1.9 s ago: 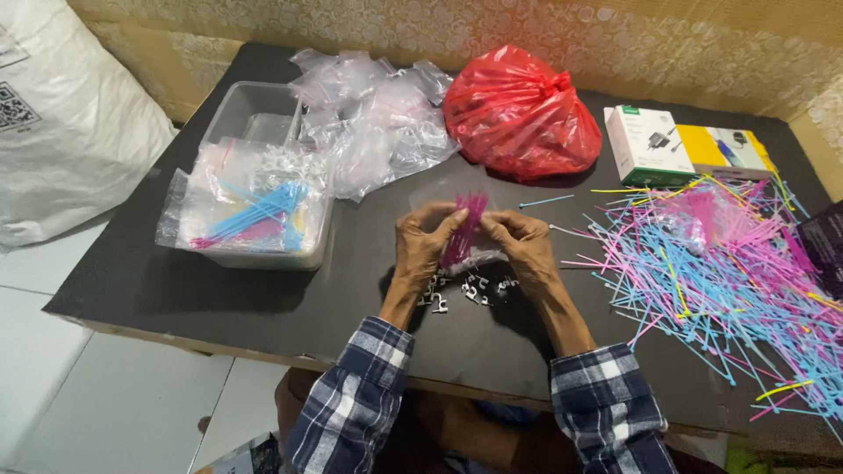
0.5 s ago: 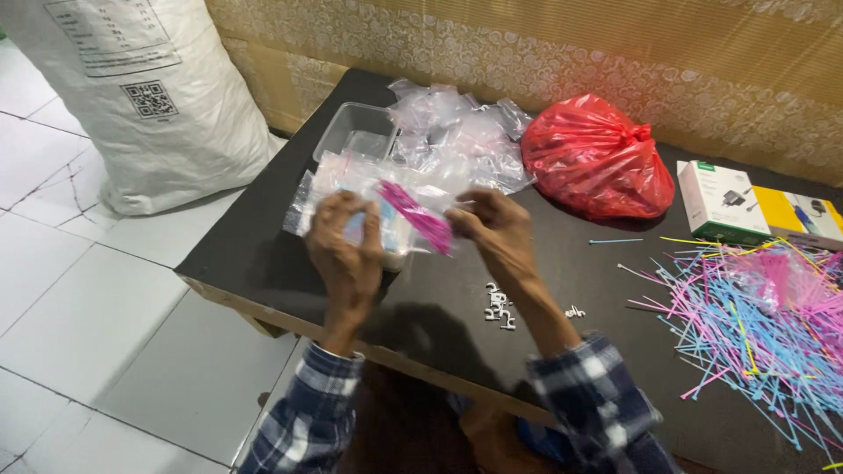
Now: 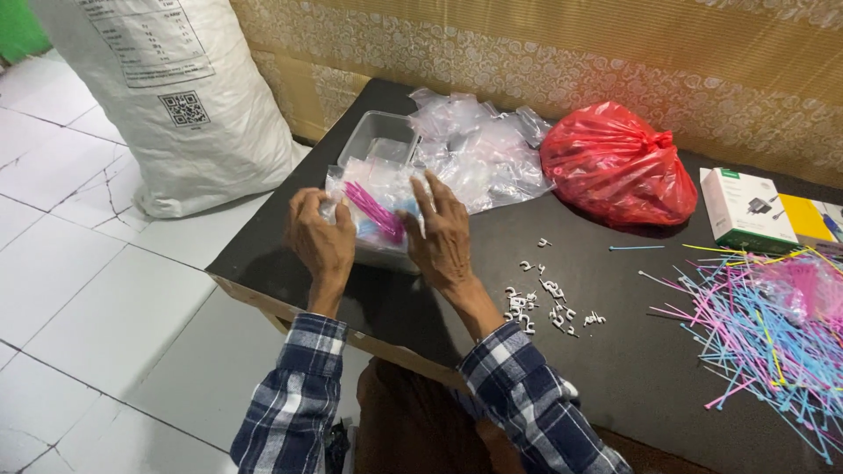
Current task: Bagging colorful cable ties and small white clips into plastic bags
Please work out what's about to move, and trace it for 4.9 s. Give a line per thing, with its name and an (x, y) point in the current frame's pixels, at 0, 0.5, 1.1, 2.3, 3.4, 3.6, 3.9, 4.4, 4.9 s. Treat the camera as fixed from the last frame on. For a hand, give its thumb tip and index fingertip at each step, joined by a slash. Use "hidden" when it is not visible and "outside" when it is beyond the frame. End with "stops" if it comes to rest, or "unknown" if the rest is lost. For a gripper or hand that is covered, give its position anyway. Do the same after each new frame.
left hand: (339, 205)/(331, 196) (354, 198)/(354, 179) (347, 196)/(336, 171) (429, 255)/(425, 233) (470, 247)/(470, 226) (470, 246)/(470, 226) (468, 246)/(471, 220) (472, 255)/(479, 227) (470, 258)/(470, 221)
right hand: (400, 208)/(411, 177) (382, 227)/(390, 192) (381, 228)/(392, 191) (455, 208)/(467, 184) (486, 220)/(505, 210) (500, 218)/(507, 214) (508, 220)/(515, 213) (485, 219)/(472, 201) (499, 215)/(496, 211)

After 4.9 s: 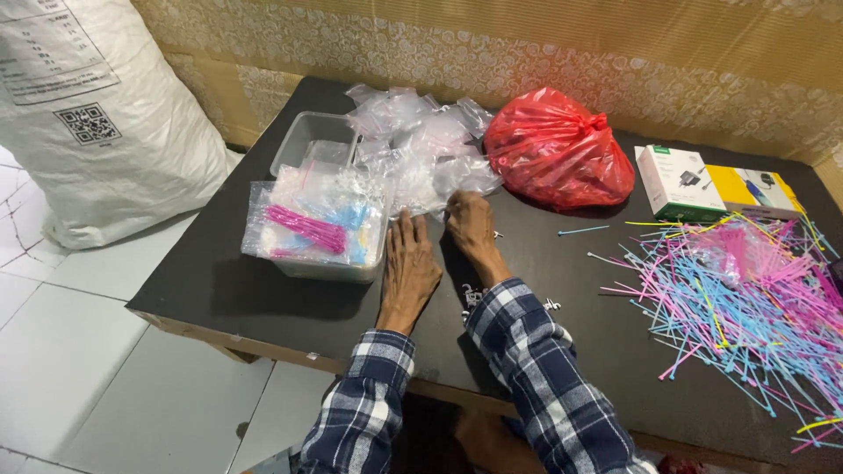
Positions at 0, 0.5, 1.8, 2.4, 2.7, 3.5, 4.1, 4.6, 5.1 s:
stack of empty clear zip bags: hidden hidden hidden (443, 169) (453, 180) (450, 165) (437, 178) stops
left hand: (424, 257)/(419, 218) (424, 251)/(421, 222) (428, 249)/(422, 229) (428, 253)/(428, 229) (437, 245)/(431, 219) (427, 236)/(416, 188) (408, 199)/(407, 191) (413, 194)/(404, 170) (434, 205)/(426, 181)
right hand: (450, 208)/(447, 205) (419, 202)/(418, 183) (416, 197)/(410, 198) (438, 145)/(433, 146) (469, 151)/(462, 151) (483, 169)/(480, 168) (466, 163)/(456, 157) (462, 161)/(443, 179) (441, 144)/(441, 142)

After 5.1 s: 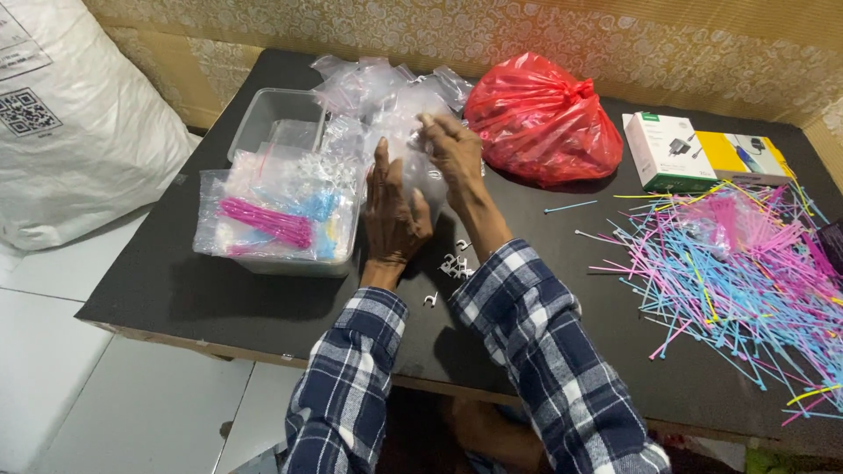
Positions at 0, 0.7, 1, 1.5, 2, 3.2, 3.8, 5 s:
small clear zip bag for clips: hidden (482, 135) (481, 137) (495, 173) (495, 190) (537, 216) (523, 208) (519, 232)
stack of empty clear zip bags: (419, 161) (438, 174) (414, 164) (427, 177) stops
left hand: (415, 185)/(405, 159) (458, 215)/(443, 183) (396, 181)/(402, 167) (429, 214)/(420, 176) (486, 207)/(480, 198) (534, 207)/(532, 202) (514, 204)/(521, 202) (499, 235)/(504, 237)
right hand: (420, 117)/(420, 115) (501, 118)/(501, 116) (501, 125)/(500, 119) (501, 162)/(507, 154) (509, 181)/(511, 177) (547, 211)/(545, 195) (543, 219)/(528, 213) (521, 244)/(525, 235)

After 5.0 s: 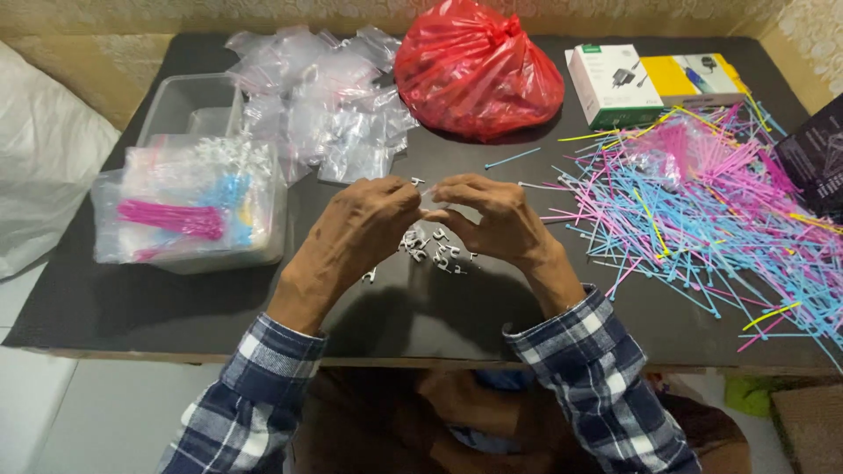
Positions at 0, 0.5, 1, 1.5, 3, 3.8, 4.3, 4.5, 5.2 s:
small clear zip bag for clips: (427, 201) (360, 211) (342, 256) (352, 250) (367, 249) (348, 241) (352, 243) (358, 238) (361, 239)
pinch of small white clips: hidden (436, 264) (430, 246) (429, 237) (370, 227) hidden hidden hidden hidden
pinch of small white clips: hidden hidden hidden hidden hidden (397, 235) (391, 211) (362, 213) (361, 222)
left hand: (409, 208)/(413, 209) (348, 211)/(345, 219) (336, 249)/(332, 260) (355, 246)/(350, 246) (366, 244)/(366, 228) (351, 240)/(347, 227) (355, 240)/(353, 228) (357, 240)/(358, 228) (365, 242)/(362, 227)
right hand: (429, 215)/(430, 204) (450, 281)/(446, 223) (434, 247)/(424, 237) (440, 241)/(423, 230) (376, 223)/(370, 220) (415, 241)/(404, 243) (394, 217)/(392, 204) (363, 213)/(359, 197) (370, 218)/(357, 212)

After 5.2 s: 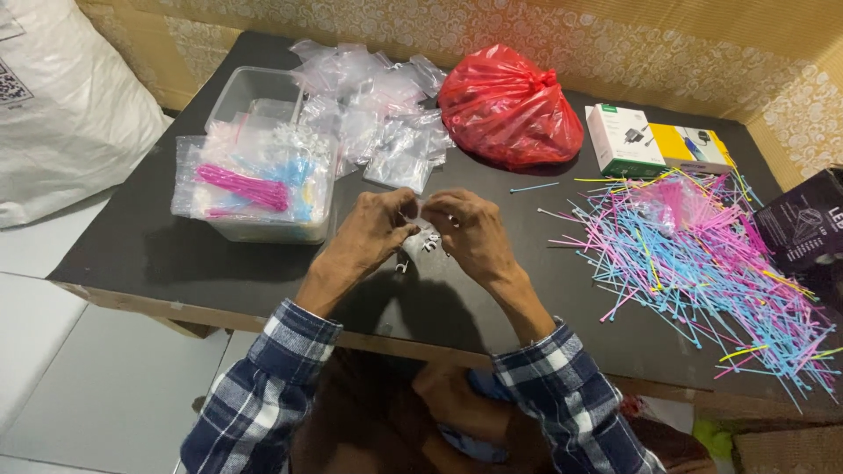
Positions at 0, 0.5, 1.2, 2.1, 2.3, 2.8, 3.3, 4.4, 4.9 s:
small clear zip bag for clips: (415, 230) (399, 227) (402, 226) (406, 227) (409, 225) (408, 225) (396, 226) (407, 223) (414, 219)
pinch of small white clips: hidden (427, 235) (420, 238) (444, 209) (425, 201) (416, 203) hidden hidden hidden
pinch of small white clips: hidden hidden hidden (418, 244) (418, 244) (418, 244) (412, 246) (418, 202) hidden
left hand: (418, 233)/(419, 220) (401, 227)/(398, 213) (403, 226)/(400, 212) (405, 228)/(403, 215) (409, 228)/(409, 213) (408, 228)/(408, 214) (396, 223)/(391, 209) (407, 224)/(403, 209) (415, 217)/(407, 206)
right hand: (429, 212)/(420, 205) (436, 211)/(432, 204) (421, 250)/(415, 243) (446, 218)/(441, 203) (423, 208)/(421, 188) (427, 206)/(417, 197) (419, 246)/(410, 252) (416, 210)/(421, 192) (421, 206)/(422, 180)

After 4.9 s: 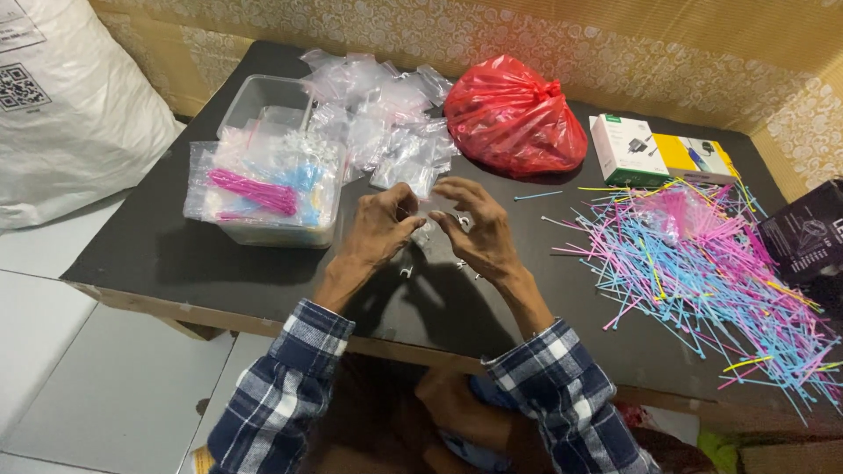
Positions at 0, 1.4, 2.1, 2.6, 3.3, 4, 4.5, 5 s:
small clear zip bag for clips: (423, 224) (431, 201) (419, 200) (420, 205) (396, 181) (282, 143) stops
left hand: (424, 222)/(416, 211) (439, 220)/(428, 204) (431, 207)/(420, 203) (426, 201)/(419, 204) (390, 194)/(365, 177) (276, 170)/(277, 147) (272, 168)/(270, 146) (269, 158)/(267, 134)
right hand: (430, 211)/(432, 185) (444, 201)/(438, 202) (427, 225)/(430, 206) (424, 226)/(429, 204) (412, 197)/(415, 177) (296, 149)/(306, 114) (293, 163)/(287, 148) (290, 165)/(287, 144)

